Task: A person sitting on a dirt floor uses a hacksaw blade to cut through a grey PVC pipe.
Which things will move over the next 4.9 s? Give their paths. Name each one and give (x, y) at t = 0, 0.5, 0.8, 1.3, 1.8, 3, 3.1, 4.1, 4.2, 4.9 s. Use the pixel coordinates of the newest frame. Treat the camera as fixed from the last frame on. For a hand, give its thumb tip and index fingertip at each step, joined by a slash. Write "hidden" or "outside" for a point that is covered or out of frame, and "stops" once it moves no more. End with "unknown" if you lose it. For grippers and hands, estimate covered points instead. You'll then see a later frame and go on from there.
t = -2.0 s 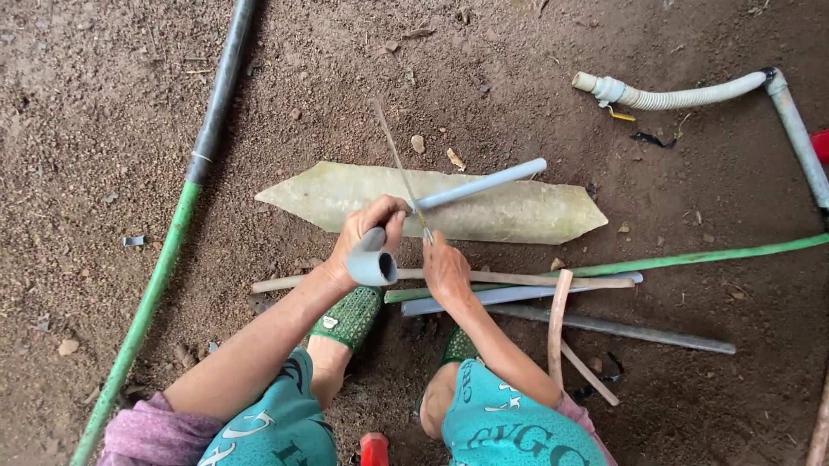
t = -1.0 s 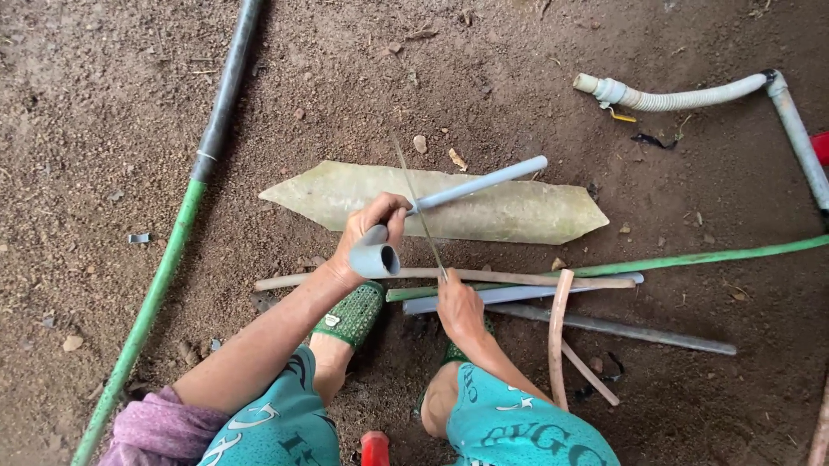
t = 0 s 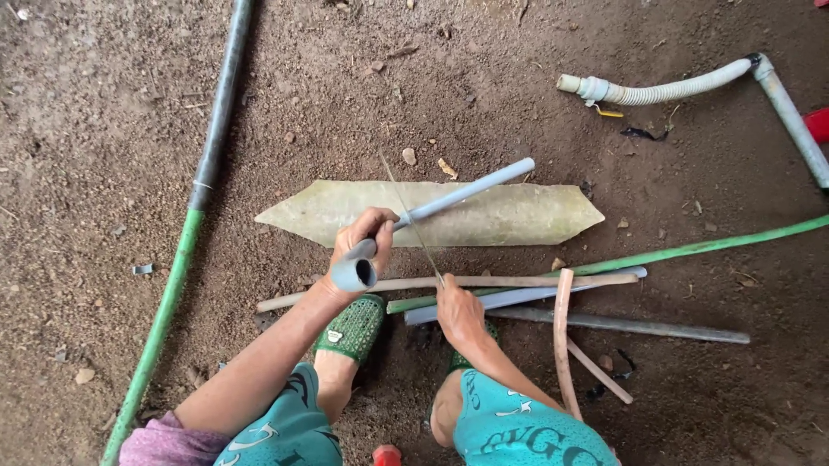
hacksaw blade: (411, 219) (410, 217) (398, 191) (398, 189) (394, 187) (408, 204) (417, 218) (413, 217) (416, 221) (403, 198)
left hand: (380, 216)/(392, 213) (380, 213)/(392, 209) (382, 211)/(394, 208) (383, 209)/(394, 207) (381, 208)/(393, 205) (380, 207)/(392, 202) (380, 206)/(392, 201) (377, 197)/(387, 194) stops
right hand: (432, 265)/(439, 253) (431, 261)/(438, 250) (427, 255)/(433, 255) (429, 254)/(432, 256) (429, 252)/(431, 259) (438, 266)/(441, 271) (448, 283)/(449, 287) (444, 281)/(445, 287) (447, 284)/(449, 289) (434, 264)/(436, 268)

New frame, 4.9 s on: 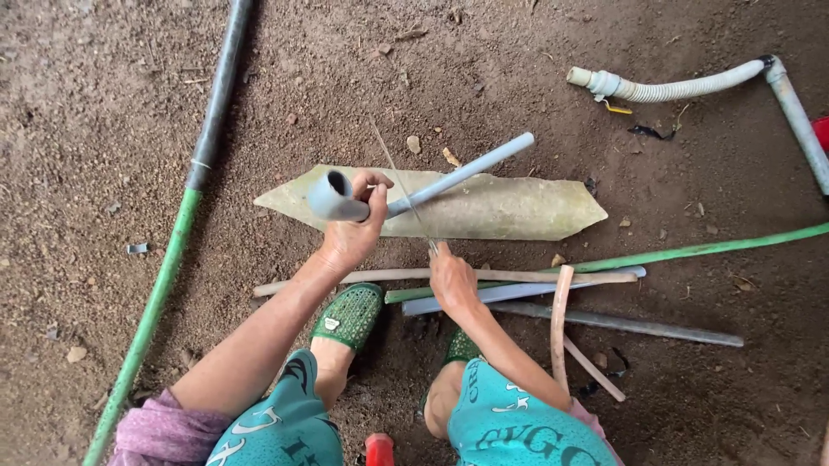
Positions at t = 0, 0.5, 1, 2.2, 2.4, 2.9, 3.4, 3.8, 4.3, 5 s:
grey PVC pipe with elbow: (413, 201) (415, 199) (416, 199) (417, 196) (418, 195) (414, 197) (416, 198) (406, 190) (399, 179) (401, 193)
hacksaw blade: (403, 186) (404, 184) (405, 187) (401, 174) (418, 204) (426, 207) (421, 202) (408, 176) (409, 175) (415, 178)
left hand: (380, 186)/(391, 181) (381, 187)/(392, 184) (381, 190)/(392, 185) (381, 186)/(392, 182) (382, 185)/(393, 180) (390, 177)/(397, 172) (393, 173)/(398, 170) (397, 184)/(401, 180) (387, 172)/(385, 177) (389, 174)/(389, 187)
right hand: (432, 254)/(434, 259) (430, 248)/(432, 253) (434, 255)/(437, 261) (434, 240)/(436, 241) (449, 270)/(449, 275) (445, 260)/(451, 263) (437, 248)/(442, 250) (436, 228)/(443, 224) (436, 224)/(441, 222) (434, 217)/(439, 223)

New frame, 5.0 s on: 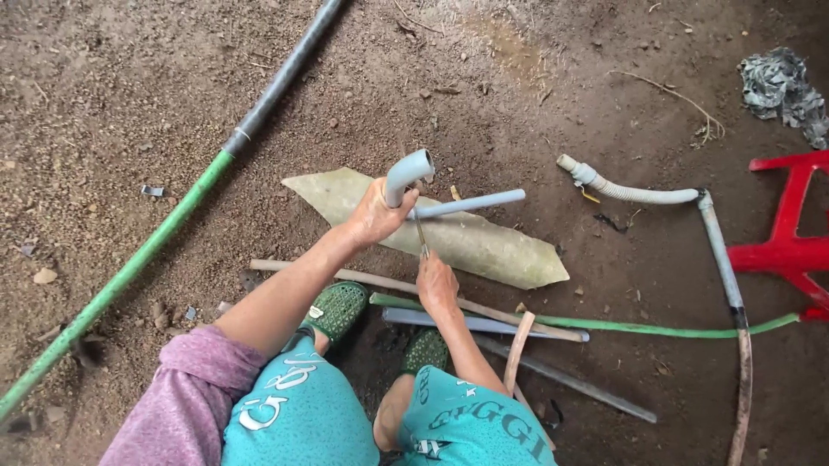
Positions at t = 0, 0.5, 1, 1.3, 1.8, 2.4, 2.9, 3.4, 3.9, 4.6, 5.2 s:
hacksaw blade: (418, 217) (417, 198) (419, 198) (424, 223) (423, 224) (421, 227) (422, 225) (424, 228) (424, 229) (421, 214) (423, 214)
left hand: (421, 194)/(415, 205) (420, 192)/(421, 195) (421, 194)/(425, 195) (420, 193)/(424, 193) (418, 190)/(423, 190) (419, 191)/(423, 192) (417, 191)/(422, 190) (417, 190)/(424, 189) (416, 192)/(425, 194) stops
right hand: (427, 253)/(426, 261) (426, 249)/(426, 256) (427, 249)/(428, 254) (431, 284)/(430, 289) (433, 288)/(437, 284) (433, 292)/(437, 287) (433, 287)/(433, 288) (433, 288)/(430, 295) (435, 292)/(435, 290) (426, 266)/(428, 270) (429, 271)/(429, 279)

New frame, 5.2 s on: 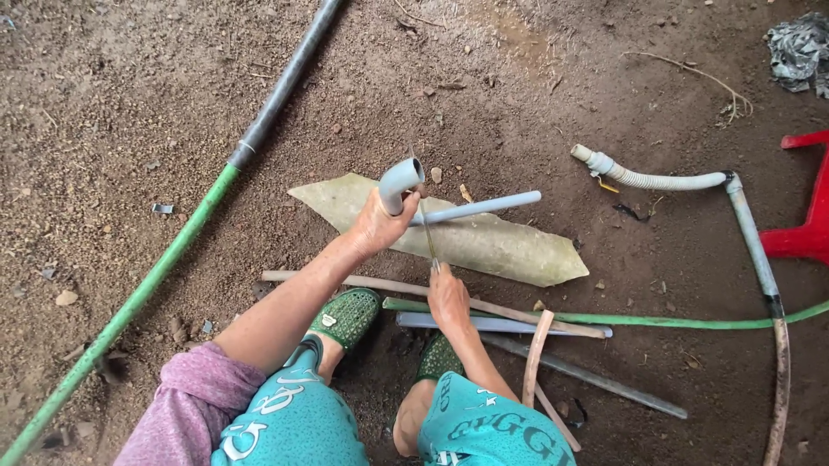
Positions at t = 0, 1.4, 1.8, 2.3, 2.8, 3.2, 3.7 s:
hacksaw blade: (424, 212) (422, 212) (425, 234) (428, 241) (425, 239) (424, 228) (423, 222)
left hand: (417, 196)/(425, 196) (426, 195)/(419, 212) (423, 195)/(419, 210) (421, 196)/(419, 208) (420, 195)/(420, 204) (413, 196)/(420, 197) (413, 197)/(421, 196)
right hand: (433, 271)/(434, 278) (433, 268)/(432, 272) (433, 296)/(432, 297) (435, 302)/(438, 304) (433, 296)/(435, 305) (433, 286)/(432, 293) (435, 282)/(437, 283)

